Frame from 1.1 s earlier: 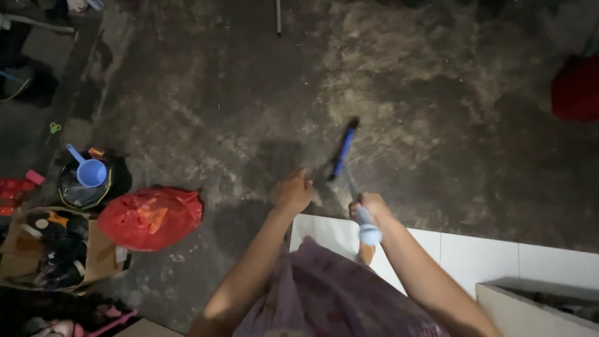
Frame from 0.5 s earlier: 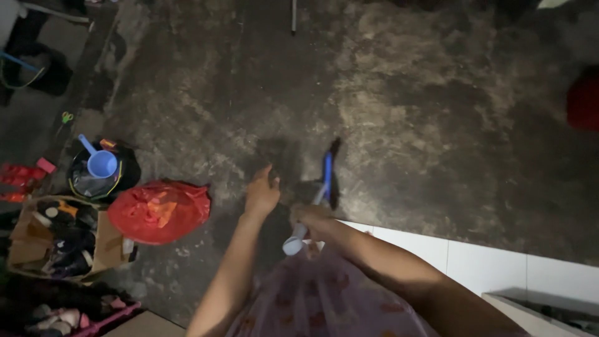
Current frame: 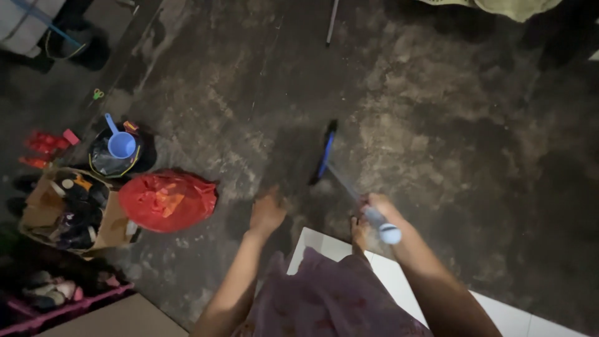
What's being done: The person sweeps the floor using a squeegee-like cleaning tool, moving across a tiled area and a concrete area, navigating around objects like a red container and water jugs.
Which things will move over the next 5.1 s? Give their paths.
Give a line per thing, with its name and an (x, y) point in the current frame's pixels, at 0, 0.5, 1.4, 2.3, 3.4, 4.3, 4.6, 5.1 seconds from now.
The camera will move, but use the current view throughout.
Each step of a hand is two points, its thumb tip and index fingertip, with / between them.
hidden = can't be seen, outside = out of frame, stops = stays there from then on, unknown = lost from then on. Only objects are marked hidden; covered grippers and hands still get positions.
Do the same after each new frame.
blue long-handled broom: (344, 183) (397, 155) (385, 172) (344, 226) (356, 239) (391, 161) (393, 151) (301, 131)
left hand: (283, 200)/(276, 184) (306, 180)/(295, 168) (328, 182)/(321, 169) (307, 211)/(301, 199) (308, 221)/(302, 206) (332, 171)/(325, 159) (326, 154)/(319, 143) (285, 114)/(276, 106)
right hand: (364, 199)/(357, 200) (379, 179)/(382, 182) (394, 219)/(390, 215) (310, 241)/(307, 243) (321, 266)/(322, 267) (371, 177)/(370, 178) (360, 173)/(356, 175) (293, 163)/(295, 168)

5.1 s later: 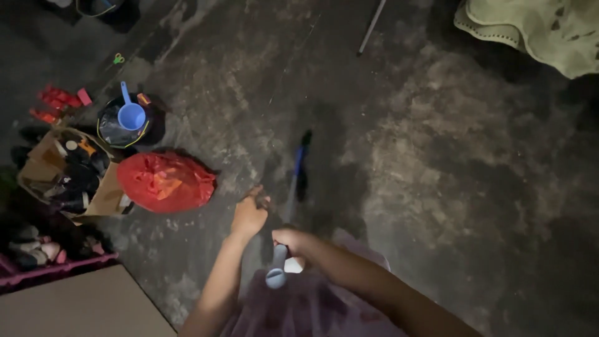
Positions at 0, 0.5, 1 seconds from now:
blue long-handled broom: (291, 199) (342, 132) (377, 111)
left hand: (266, 198)/(260, 184) (309, 156)/(300, 147) (327, 145)/(319, 138)
right hand: (272, 234)/(272, 240) (363, 162)/(362, 167) (381, 143)/(385, 144)

